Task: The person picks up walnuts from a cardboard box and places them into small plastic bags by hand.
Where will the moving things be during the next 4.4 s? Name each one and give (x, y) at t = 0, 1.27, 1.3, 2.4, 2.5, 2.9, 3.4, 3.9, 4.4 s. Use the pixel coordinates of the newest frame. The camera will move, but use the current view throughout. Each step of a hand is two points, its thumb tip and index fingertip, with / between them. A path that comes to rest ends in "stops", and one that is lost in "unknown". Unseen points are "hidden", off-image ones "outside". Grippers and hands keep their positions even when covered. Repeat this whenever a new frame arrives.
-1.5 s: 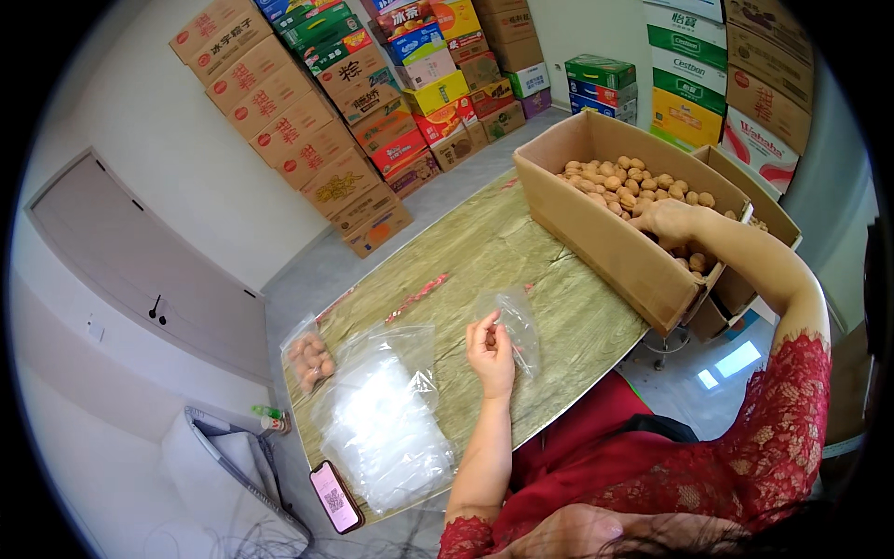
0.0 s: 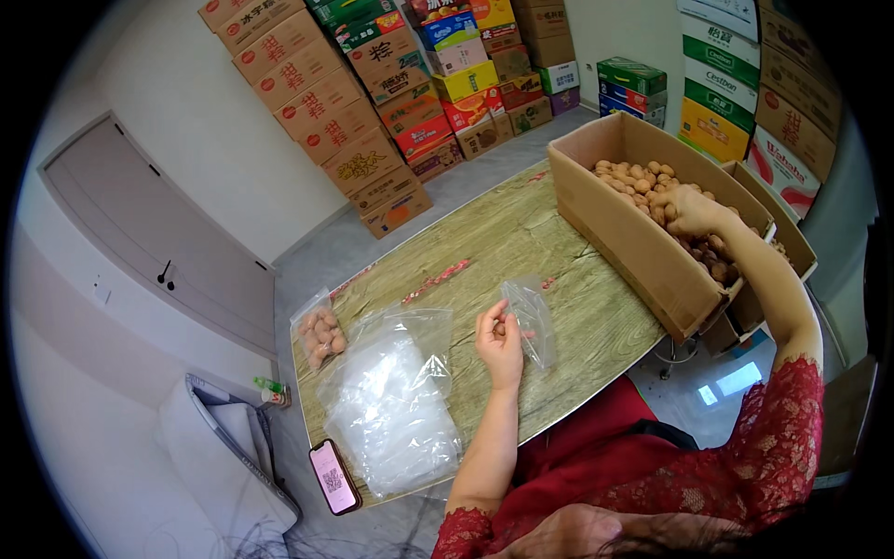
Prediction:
small clear zip bag: (528, 321) (504, 323) (503, 324) (515, 321) (513, 322) (517, 319) (512, 324) (499, 312) (511, 319)
handful of walnuts: (673, 211) (541, 318) (540, 314) (533, 324) (531, 325) (534, 323) hidden hidden hidden
handful of walnuts: hidden hidden hidden hidden hidden (650, 156) (553, 311) (525, 305) hidden
left hand: (512, 316)/(509, 301) (533, 322)/(528, 305) (532, 321)/(526, 305) (521, 326)/(521, 320) (518, 328)/(517, 317) (521, 325)/(515, 298) (531, 332)/(522, 294) (524, 331)/(508, 292) (513, 327)/(493, 294)
right hand: (666, 228)/(657, 216) (528, 290)/(529, 294) (523, 292)/(525, 296) (642, 230)/(640, 207) (641, 225)/(639, 208) (648, 170)/(636, 156) (538, 304)/(534, 303) (510, 279)/(509, 285) (571, 269)/(551, 257)

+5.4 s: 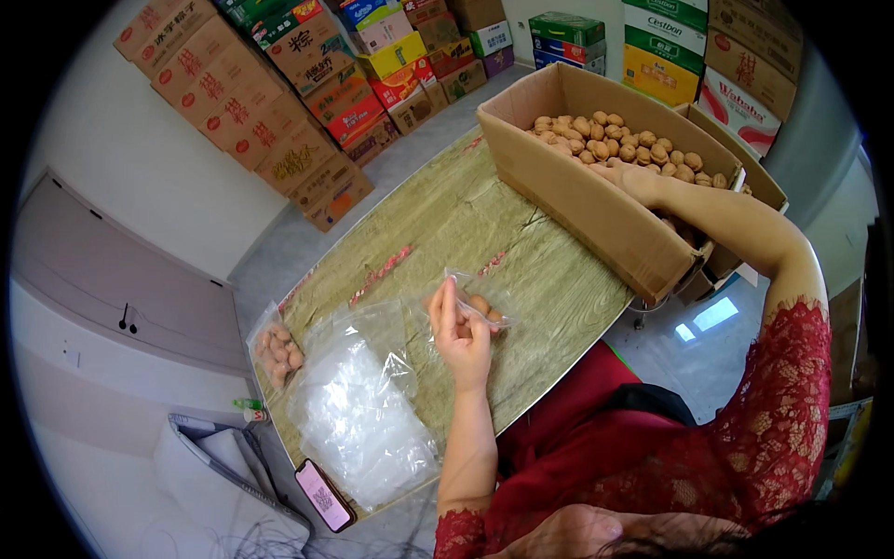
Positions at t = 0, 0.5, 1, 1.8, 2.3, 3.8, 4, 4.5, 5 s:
small clear zip bag: (474, 309) (472, 306) (462, 308) (452, 307) (459, 305) (460, 300) stops
handful of walnuts: hidden hidden hidden (504, 310) (462, 289) hidden hidden hidden hidden
left hand: (473, 315)/(451, 278) (474, 315)/(451, 280) (481, 312)/(455, 277) (478, 312)/(450, 276) (466, 313)/(432, 278) stops
right hand: (597, 200)/(582, 173) (601, 200)/(583, 180) (594, 172)/(589, 185) (501, 322)/(476, 299) (434, 271)/(441, 271) (623, 193)/(607, 170) (623, 190)/(608, 171) (616, 178)/(612, 164) (607, 187)/(589, 165)

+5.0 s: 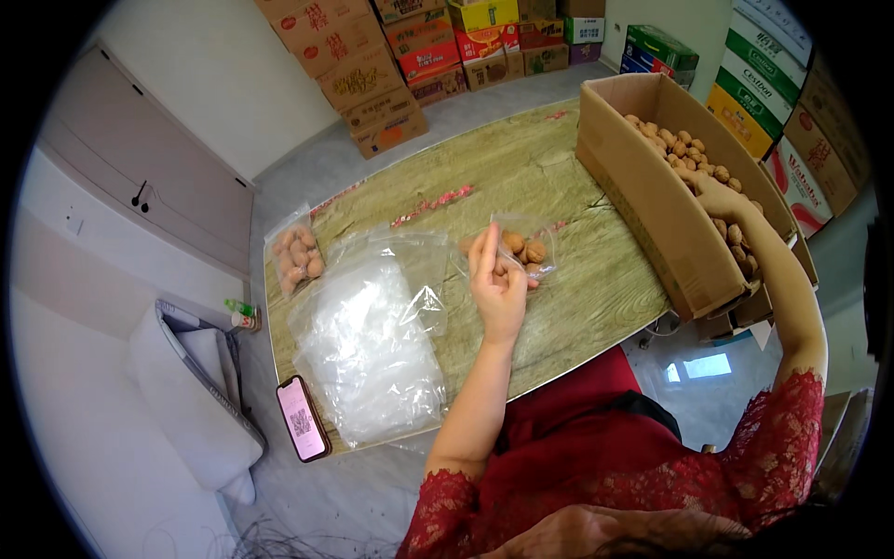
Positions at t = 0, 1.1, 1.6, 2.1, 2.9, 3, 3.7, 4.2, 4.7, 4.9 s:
small clear zip bag: (515, 250) (516, 253) (514, 261) (502, 250) (507, 271) (511, 295) (525, 320) (526, 283) (527, 276) (528, 272)
handful of walnuts: hidden (687, 181) (525, 251) (502, 239) hidden hidden hidden hidden hidden hidden
left hand: (513, 265)/(493, 223) (504, 269)/(490, 226) (503, 263)/(486, 225) (499, 262)/(480, 223) (453, 250)/(437, 222) (462, 245)/(458, 221) (524, 272)/(531, 262) (450, 255)/(463, 260) (473, 255)/(473, 255) (479, 251)/(475, 249)
right hand: (674, 199)/(662, 173) (668, 155)/(664, 166) (522, 240)/(510, 237) (509, 254)/(492, 217) (538, 292)/(539, 280) (539, 314)/(540, 304) (532, 301)/(535, 287) (558, 257)/(562, 246) (565, 241)/(569, 229) (570, 230)/(573, 218)

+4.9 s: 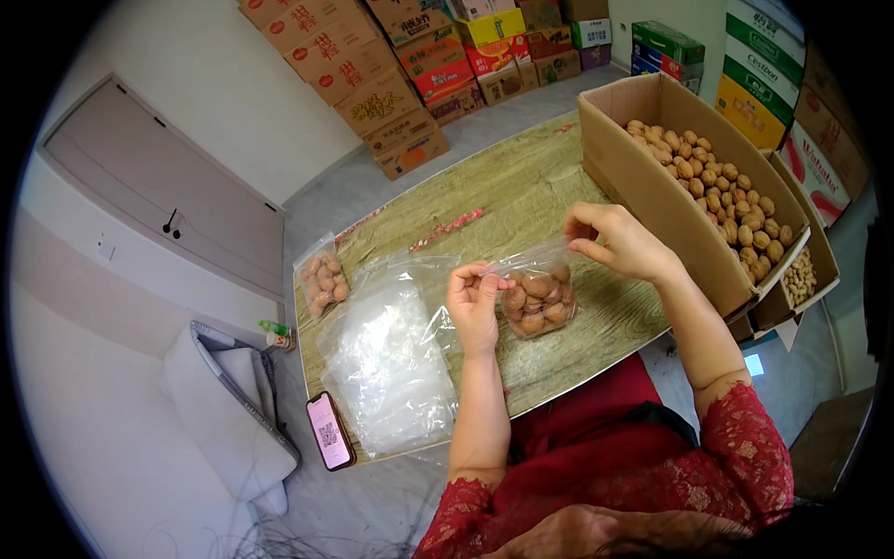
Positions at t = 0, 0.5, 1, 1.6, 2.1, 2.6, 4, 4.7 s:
small clear zip bag: (535, 291) (536, 289) (537, 294) (534, 308) (538, 299) (541, 294) (345, 228) (345, 260)
small clear zip bag: hidden hidden hidden hidden hidden hidden (423, 313) (443, 297)
left hand: (488, 273)/(484, 271) (473, 276)/(469, 272) (483, 279)/(479, 280) (503, 282)/(497, 284) (495, 281)/(488, 284) (482, 277)/(479, 281) (324, 231)/(314, 210) (419, 262)/(410, 245)
right hand: (573, 248)/(575, 236) (572, 245)/(577, 241) (568, 258)/(572, 244) (512, 281)/(512, 271) (558, 261)/(563, 256) (589, 248)/(596, 242) (621, 295)/(618, 296) (614, 292)/(611, 290)

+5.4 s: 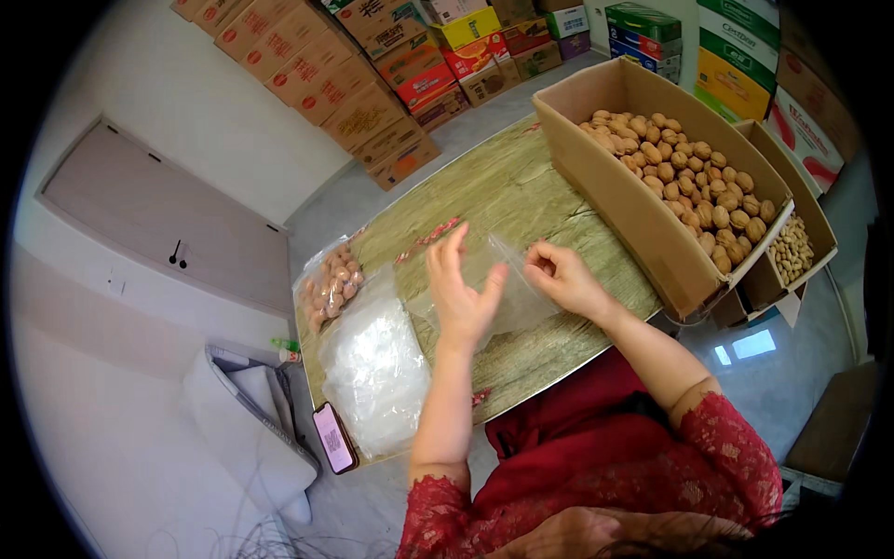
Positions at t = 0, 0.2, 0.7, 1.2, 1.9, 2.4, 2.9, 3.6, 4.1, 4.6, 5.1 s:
small clear zip bag: (500, 291) (461, 293) (498, 254) (508, 253) (505, 256) (501, 251) (486, 247) (507, 274) (513, 274) (517, 279) (516, 280)
handful of walnuts: hidden hidden hidden hidden hidden hidden (655, 154) (560, 277) (542, 275) (526, 282) (526, 282)
left hand: (501, 267)/(478, 231) (536, 275)/(485, 237) (513, 268)/(517, 256) (514, 272)/(515, 253) (500, 272)/(501, 268) (502, 278)/(495, 251) (497, 286)/(500, 251) (533, 286)/(532, 252) (535, 290)/(528, 249) (515, 288)/(506, 249) (516, 291)/(507, 252)
right hand: (523, 279)/(525, 274) (518, 275)/(523, 269) (571, 261)/(572, 237) (654, 194)/(638, 142) (642, 191)/(629, 150) (649, 186)/(638, 165) (654, 170)/(644, 154) (539, 276)/(532, 267) (531, 251)/(527, 261) (580, 117)/(570, 103) (599, 166)/(591, 130)

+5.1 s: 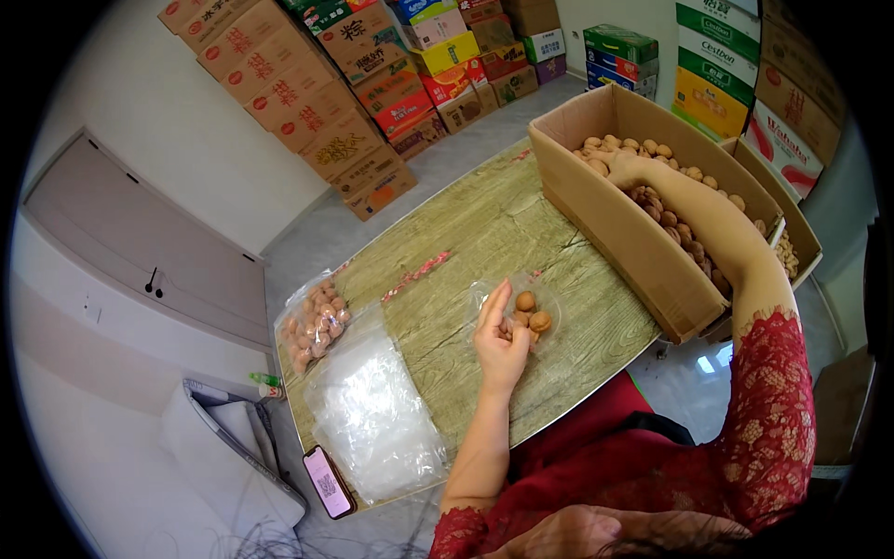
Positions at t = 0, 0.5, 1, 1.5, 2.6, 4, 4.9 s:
small clear zip bag: (517, 313) (520, 313) (521, 311) (518, 317) (514, 308) (511, 311) (498, 312)
handful of walnuts: hidden hidden (633, 174) (545, 307) hidden hidden hidden
handful of walnuts: hidden hidden hidden hidden hidden (629, 271) (512, 297)
left hand: (517, 324)/(508, 285) (519, 323)/(512, 287) (521, 317)/(511, 283) (525, 321)/(513, 280) (513, 319)/(493, 276) stops
right hand: (596, 194)/(586, 157) (608, 191)/(604, 171) (630, 185)/(624, 175) (539, 299)/(529, 293) (632, 220)/(627, 201) (637, 260)/(594, 215) (485, 264)/(492, 282)

